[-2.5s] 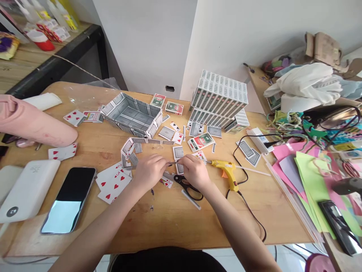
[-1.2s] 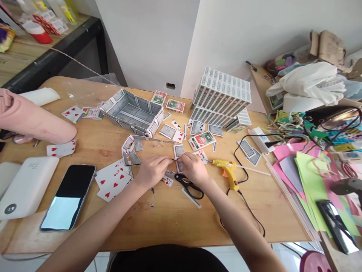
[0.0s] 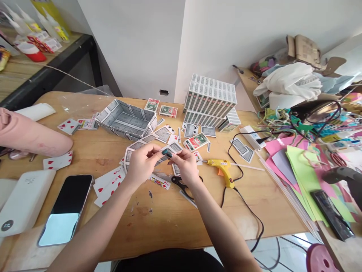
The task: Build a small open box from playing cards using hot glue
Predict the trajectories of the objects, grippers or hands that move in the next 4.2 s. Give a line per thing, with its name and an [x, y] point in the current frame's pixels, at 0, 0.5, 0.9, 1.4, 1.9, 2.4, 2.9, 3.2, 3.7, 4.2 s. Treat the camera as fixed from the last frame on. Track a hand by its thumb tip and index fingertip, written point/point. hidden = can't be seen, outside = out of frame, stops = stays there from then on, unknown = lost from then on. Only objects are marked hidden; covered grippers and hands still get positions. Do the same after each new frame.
long strip of glued playing cards: [130, 154] [133, 153] [132, 153] [129, 155] [128, 155] [126, 156] [144, 142] [146, 141] [149, 140] [150, 140]
folded playing card piece: [176, 164] [176, 164] [176, 164] [176, 164] [176, 164] [176, 164] [174, 154] [179, 144] [182, 144] [182, 145]
left hand: [164, 151]/[164, 155] [167, 155]/[164, 158] [163, 154]/[164, 158] [168, 158]/[173, 159] [167, 160]/[167, 156] [166, 158]/[167, 153] [148, 146]/[151, 141] [152, 148]/[155, 140] [152, 151]/[157, 140] [153, 151]/[158, 140]
right hand: [169, 154]/[174, 158] [171, 155]/[178, 160] [183, 157]/[184, 157] [181, 161]/[174, 154] [181, 160]/[174, 161] [182, 157]/[181, 156] [177, 159]/[178, 161] [179, 148]/[178, 153] [181, 147]/[183, 152] [183, 148]/[184, 153]

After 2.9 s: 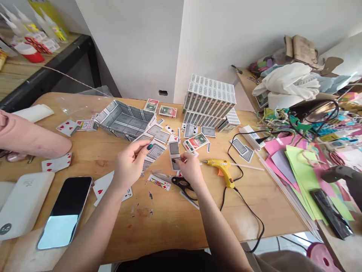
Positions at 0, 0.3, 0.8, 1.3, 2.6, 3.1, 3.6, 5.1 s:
long strip of glued playing cards: [144, 144] [146, 143] [149, 141] [150, 142] [152, 142] [153, 142] [153, 141] [149, 146]
folded playing card piece: [175, 155] [181, 144] [186, 143] [186, 144] [193, 143] [195, 142] [198, 142] [200, 142]
left hand: [148, 147]/[151, 142] [152, 150]/[155, 141] [153, 152]/[157, 141] [153, 152]/[158, 141] [155, 155]/[162, 143] [157, 155]/[164, 143] [155, 154]/[162, 143] [170, 158]/[172, 147]
right hand: [177, 160]/[179, 162] [179, 148]/[179, 154] [182, 148]/[183, 152] [183, 149]/[184, 154] [186, 147]/[189, 152] [186, 147]/[189, 153] [187, 147]/[191, 153] [182, 150]/[181, 152]

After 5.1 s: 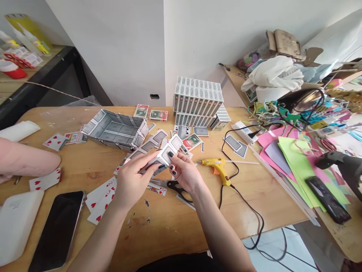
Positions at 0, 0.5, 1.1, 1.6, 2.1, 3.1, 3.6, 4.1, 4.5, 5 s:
long strip of glued playing cards: [139, 154] [137, 153] [134, 153] [135, 150] [118, 169] [112, 164] stops
folded playing card piece: [170, 150] [170, 148] [170, 146] [168, 147] [172, 150] [172, 144] [157, 128] [137, 132] [141, 134] [142, 133]
yellow hot glue gun: [218, 167] [218, 167] [218, 167] [218, 167] [218, 167] hidden [227, 156] [190, 142] [179, 152] [192, 150]
left hand: [160, 164]/[162, 152] [159, 163]/[163, 155] [159, 162]/[165, 155] [156, 161]/[160, 158] [164, 165]/[167, 166] [176, 152]/[170, 157] [162, 127]/[163, 127] [126, 111]/[134, 119] [127, 113]/[131, 121] [140, 126]/[132, 127]
right hand: [171, 155]/[171, 157] [170, 155]/[173, 160] [168, 157]/[170, 161] [167, 156]/[167, 163] [169, 156]/[169, 164] unknown

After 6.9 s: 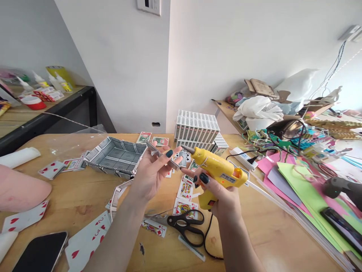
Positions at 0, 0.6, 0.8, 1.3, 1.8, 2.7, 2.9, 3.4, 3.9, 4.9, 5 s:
folded playing card piece: [164, 155] [165, 156] [165, 157] [166, 157] [151, 153] [141, 151] [144, 152] [146, 153] [146, 152] [143, 153] [143, 153]
yellow hot glue gun: [217, 171] [217, 169] [215, 170] [210, 170] [211, 168] [194, 176] [194, 179] [190, 183] [191, 182] [193, 181] [194, 181]
left hand: [171, 154]/[161, 146] [172, 154]/[162, 145] [173, 155]/[164, 146] [174, 157]/[164, 142] [159, 154]/[147, 138] [155, 156]/[140, 136] [154, 155]/[142, 136] [153, 153]/[146, 136] [153, 154]/[145, 136] [153, 154]/[141, 135] [153, 154]/[142, 136]
right hand: [202, 177]/[198, 176] [204, 177]/[201, 177] [203, 176]/[198, 176] [199, 180]/[195, 181] [198, 179]/[196, 176] [190, 184]/[190, 185] [190, 185]/[191, 188] [189, 190]/[194, 192] [190, 192]/[201, 192] [192, 187]/[199, 191] [194, 189]/[205, 192]

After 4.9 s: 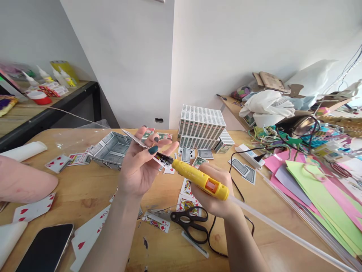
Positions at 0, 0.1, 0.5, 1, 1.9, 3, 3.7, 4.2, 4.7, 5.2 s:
folded playing card piece: [146, 147] [146, 147] [141, 147] [142, 148] [165, 145] [209, 174] [194, 184] [188, 182] [182, 178] [179, 172]
yellow hot glue gun: [200, 179] [201, 179] [202, 180] [200, 180] [224, 180] [230, 186] stops
left hand: [156, 150]/[144, 129] [156, 149]/[144, 130] [152, 148]/[140, 130] [158, 152]/[140, 130] [174, 155]/[174, 147] [139, 163]/[140, 167] [165, 203]/[173, 197] [162, 203]/[176, 192] [159, 203]/[175, 191] [153, 195]/[165, 183]
right hand: [197, 185]/[205, 189] [199, 186]/[211, 191] [199, 188]/[214, 192] [199, 187]/[212, 191] [233, 191]/[226, 182] [214, 161]/[210, 159] [202, 168]/[199, 172] [191, 167]/[191, 171] [183, 162]/[183, 171] [179, 178]/[180, 181]

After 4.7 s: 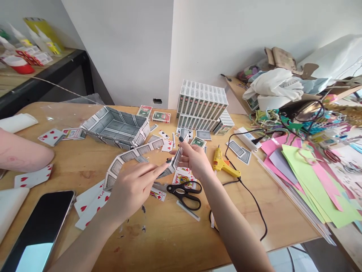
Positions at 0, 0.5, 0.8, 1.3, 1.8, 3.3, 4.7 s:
long strip of glued playing cards: [116, 165] [116, 161] [136, 152] [145, 149] [146, 150] stops
folded playing card piece: [178, 154] [174, 146] [172, 137] [179, 135] [179, 136] [173, 133] [168, 135]
left hand: [154, 174]/[170, 164] [148, 166]/[160, 156] [147, 160]/[159, 148] [154, 149]/[165, 140] [153, 150]/[164, 141] [154, 149]/[157, 142] [151, 149]/[155, 143]
right hand: [179, 138]/[179, 147] [175, 151]/[175, 156] [175, 141]/[176, 147] [180, 137]/[185, 144] [180, 138]/[184, 141] [167, 145]/[171, 151] [165, 144]/[170, 147]

